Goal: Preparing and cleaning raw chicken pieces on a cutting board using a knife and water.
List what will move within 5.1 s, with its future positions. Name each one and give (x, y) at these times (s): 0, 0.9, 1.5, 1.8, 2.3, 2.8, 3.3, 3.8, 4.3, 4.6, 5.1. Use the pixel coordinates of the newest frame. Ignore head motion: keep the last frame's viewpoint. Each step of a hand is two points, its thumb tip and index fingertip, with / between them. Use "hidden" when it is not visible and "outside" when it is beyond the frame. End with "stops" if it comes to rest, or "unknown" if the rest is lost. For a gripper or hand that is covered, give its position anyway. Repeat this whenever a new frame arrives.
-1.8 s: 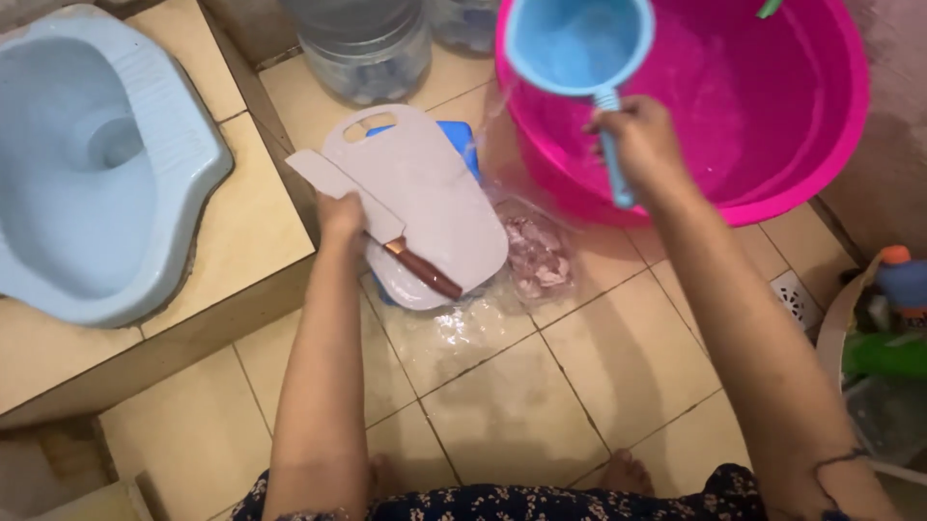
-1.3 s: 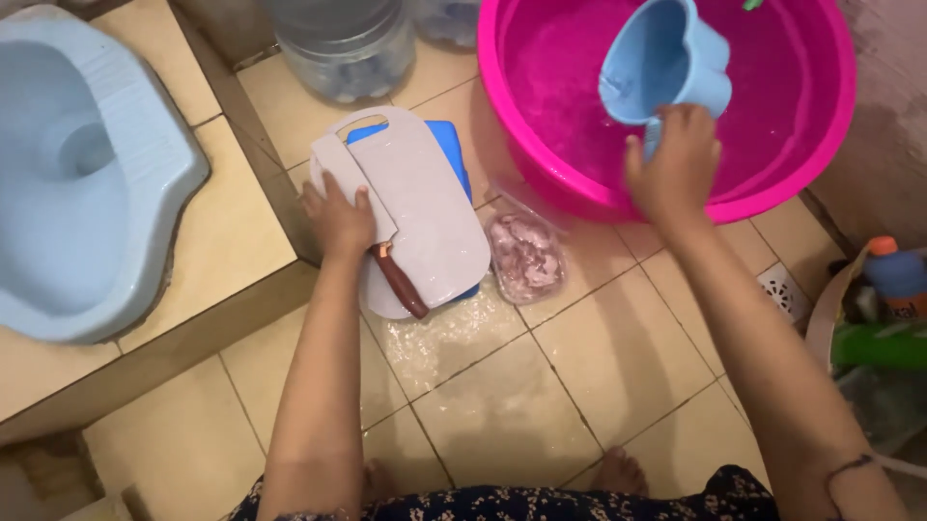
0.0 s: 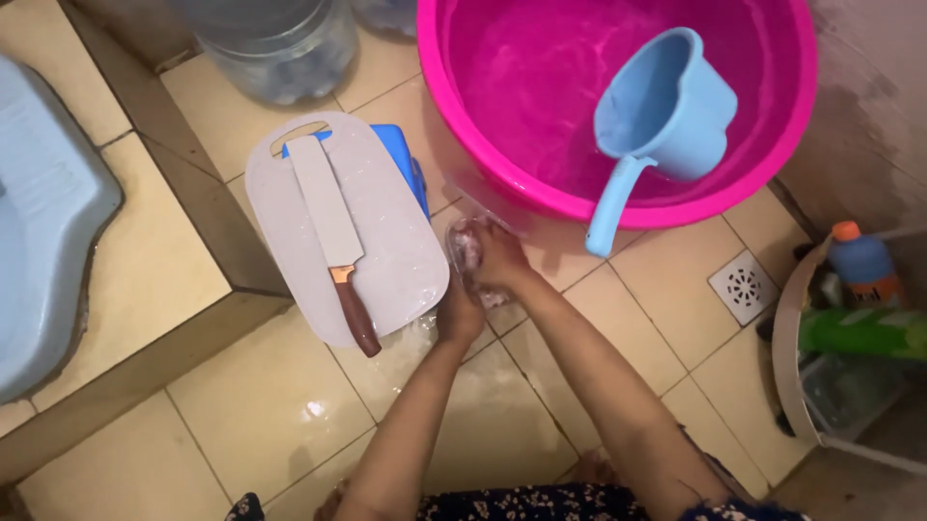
clear plastic container of chicken: (481, 258) (484, 259) (491, 262) (499, 259) (510, 248) (501, 244) (501, 246) (502, 244) (494, 243) (495, 244) (502, 246)
left hand: (471, 287)/(452, 253) (477, 292)/(457, 267) (471, 292)/(459, 275) (473, 293)/(457, 263) (479, 271)/(468, 256) (476, 278)/(475, 270) (481, 278)/(477, 278) (486, 281)/(476, 280) (492, 282)/(478, 277) (508, 277)/(477, 262) (519, 282)/(497, 246)
right hand: (462, 266)/(462, 226) (492, 281)/(493, 231) (533, 221)/(545, 211) (566, 228)/(571, 207) (544, 267)/(537, 250) (554, 240)/(556, 233) (480, 244)/(498, 205) (483, 251)/(500, 207) (489, 243)/(504, 209) (491, 240)/(505, 211) (491, 249)/(505, 217)

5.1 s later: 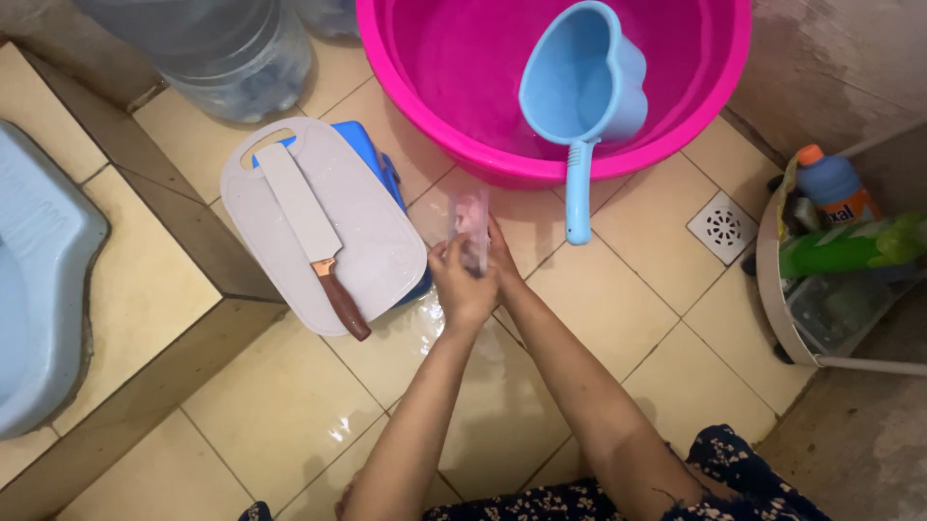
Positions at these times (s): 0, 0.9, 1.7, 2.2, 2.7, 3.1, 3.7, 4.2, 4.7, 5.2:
clear plastic container of chicken: (466, 232) (481, 228) (478, 226) (492, 226) (473, 240) (478, 232) (484, 227) (500, 228) (444, 227) (422, 209)
raw chicken drumstick: hidden hidden hidden hidden (454, 212) (458, 204) (472, 199) (487, 204) (451, 200) (438, 176)
left hand: (490, 266)/(465, 234) (519, 272)/(514, 230) (522, 266)/(523, 230) (523, 271)/(508, 214) (464, 274)/(453, 247) (468, 283)/(446, 243) (469, 279)/(448, 242) (487, 271)/(467, 238) (405, 245)/(413, 221) (375, 249)/(377, 206)
right hand: (464, 239)/(476, 207) (455, 258)/(447, 241) (489, 245)/(483, 223) (520, 218)/(512, 202) (466, 217)/(461, 198) (478, 218)/(473, 201) (485, 215)/(495, 189) (509, 199)/(499, 193) (462, 222)/(447, 177) (446, 187)/(435, 128)

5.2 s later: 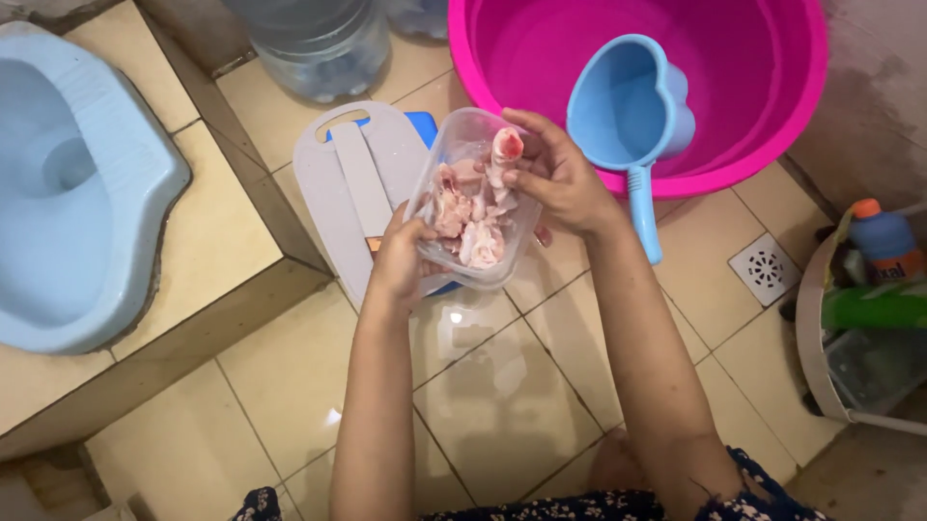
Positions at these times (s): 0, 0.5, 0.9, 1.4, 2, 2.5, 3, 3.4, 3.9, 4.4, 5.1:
clear plastic container of chicken: (475, 198) (465, 194) (463, 192) (465, 193) (466, 193) (475, 193) (481, 196) (472, 192) (469, 193) (446, 180) (447, 181)
raw chicken drumstick: (500, 166) (490, 173) (484, 175) (484, 176) (485, 165) (518, 161) (529, 160) (499, 172) (482, 175) (464, 152) (436, 168)
left hand: (427, 230)/(431, 191) (428, 227)/(421, 196) (432, 226)/(422, 196) (435, 227)/(427, 199) (434, 231)/(428, 199) (444, 249)/(431, 198) (452, 248)/(439, 199) (440, 247)/(431, 198) (442, 243)/(432, 196) (425, 243)/(416, 198) (432, 246)/(412, 200)
right hand: (506, 178)/(504, 121) (502, 185)/(491, 145) (510, 164)/(493, 150) (510, 174)/(490, 146) (509, 179)/(501, 124) (449, 218)/(449, 180) (471, 220)/(468, 185) (526, 167)/(519, 154) (498, 175)/(494, 148) (487, 178)/(493, 163) (427, 212)/(455, 184)

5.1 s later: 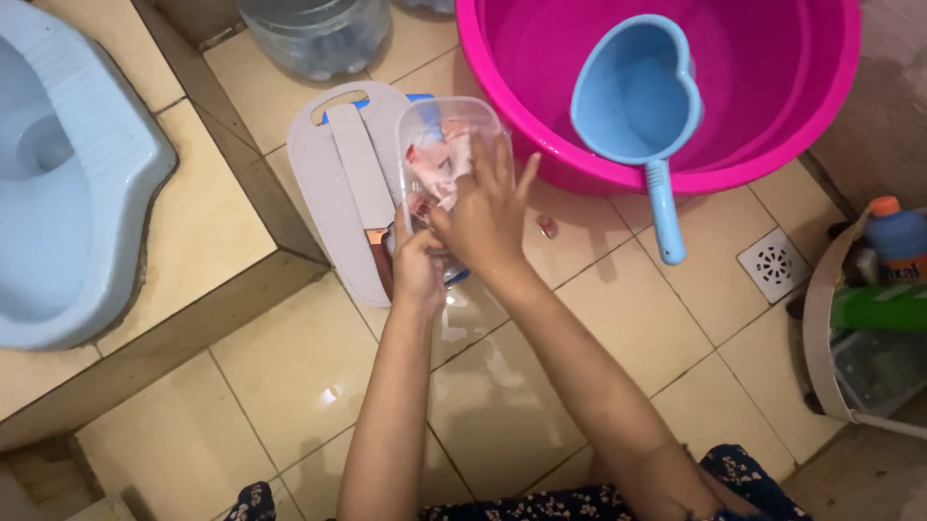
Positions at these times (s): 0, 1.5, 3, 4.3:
light blue plastic water dipper: (637, 103) (637, 103) (575, 77) (676, 98)
clear plastic container of chicken: (452, 174) (463, 178) (473, 185) (473, 196)
left hand: (436, 243)/(415, 194) (443, 238)/(426, 193) (464, 238)/(423, 197) (455, 258)/(424, 206)
right hand: (432, 209)/(461, 179) (483, 151)/(488, 127) (609, 168)/(639, 152) (449, 212)/(436, 165)

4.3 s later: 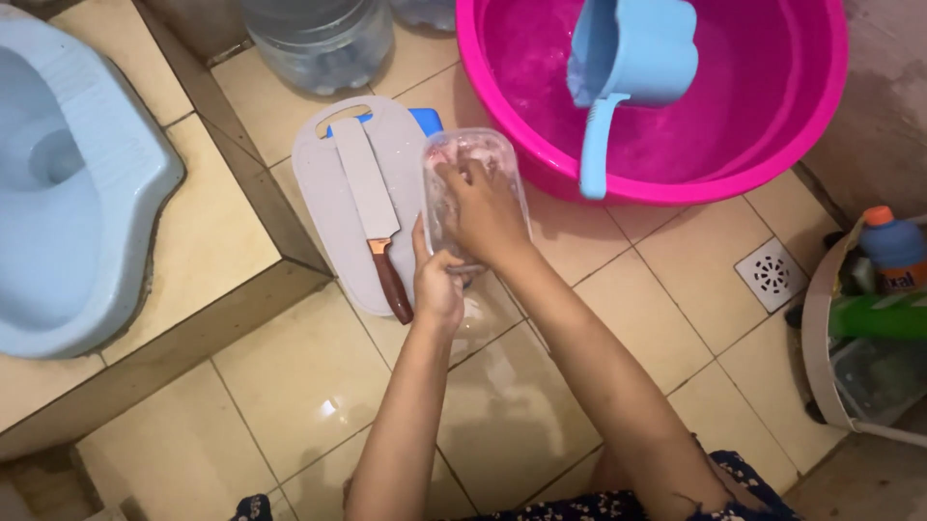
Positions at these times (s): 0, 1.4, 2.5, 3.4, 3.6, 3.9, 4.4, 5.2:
clear plastic container of chicken: (475, 198) (484, 199) (470, 195) (482, 197) (481, 194) (486, 190) (496, 201) (531, 241)
left hand: (457, 259)/(427, 208) (461, 257)/(430, 211) (457, 253)/(420, 201) (468, 244)/(434, 195) (475, 241)/(439, 197) (496, 240)/(463, 191) (520, 244)/(487, 198) (556, 269)/(544, 226)
right hand: (452, 213)/(440, 167) (450, 183)/(451, 173) (438, 205)/(449, 144) (456, 194)/(478, 144) (464, 197)/(462, 174) (473, 186)/(488, 158) (492, 191)/(498, 170) (531, 219)/(508, 200)

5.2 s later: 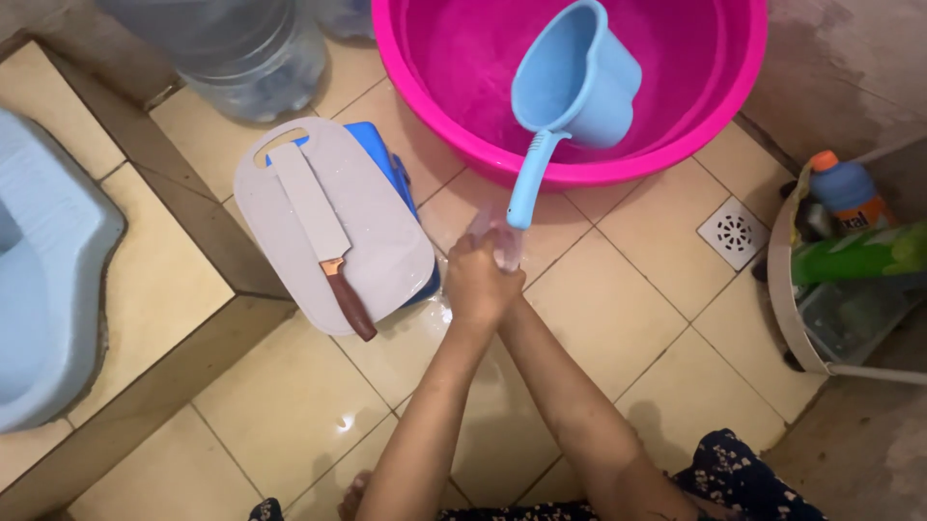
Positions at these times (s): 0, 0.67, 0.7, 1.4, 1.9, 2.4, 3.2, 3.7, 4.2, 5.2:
clear plastic container of chicken: (492, 243) (488, 252) (488, 252) (500, 242) (456, 217) (353, 192) (397, 196) (396, 199) (375, 194) (388, 188)
raw chicken drumstick: hidden hidden hidden hidden hidden (331, 186) (370, 185) (370, 190) (349, 190) hidden
left hand: (515, 270)/(497, 229) (523, 279)/(515, 242) (524, 279)/(515, 242) (519, 270)/(511, 232) (429, 251)/(411, 227) (348, 255)/(309, 222) (380, 255)/(349, 218) (378, 253)/(348, 222) (366, 256)/(334, 225) (355, 238)/(343, 244)
right hand: (494, 218)/(468, 203) (494, 228)/(483, 211) (493, 228)/(484, 212) (486, 234)/(486, 209) (421, 212)/(424, 181) (455, 186)/(447, 174) (411, 190)/(404, 167) (416, 205)/(406, 160) (412, 201)/(433, 184) (436, 201)/(445, 191)

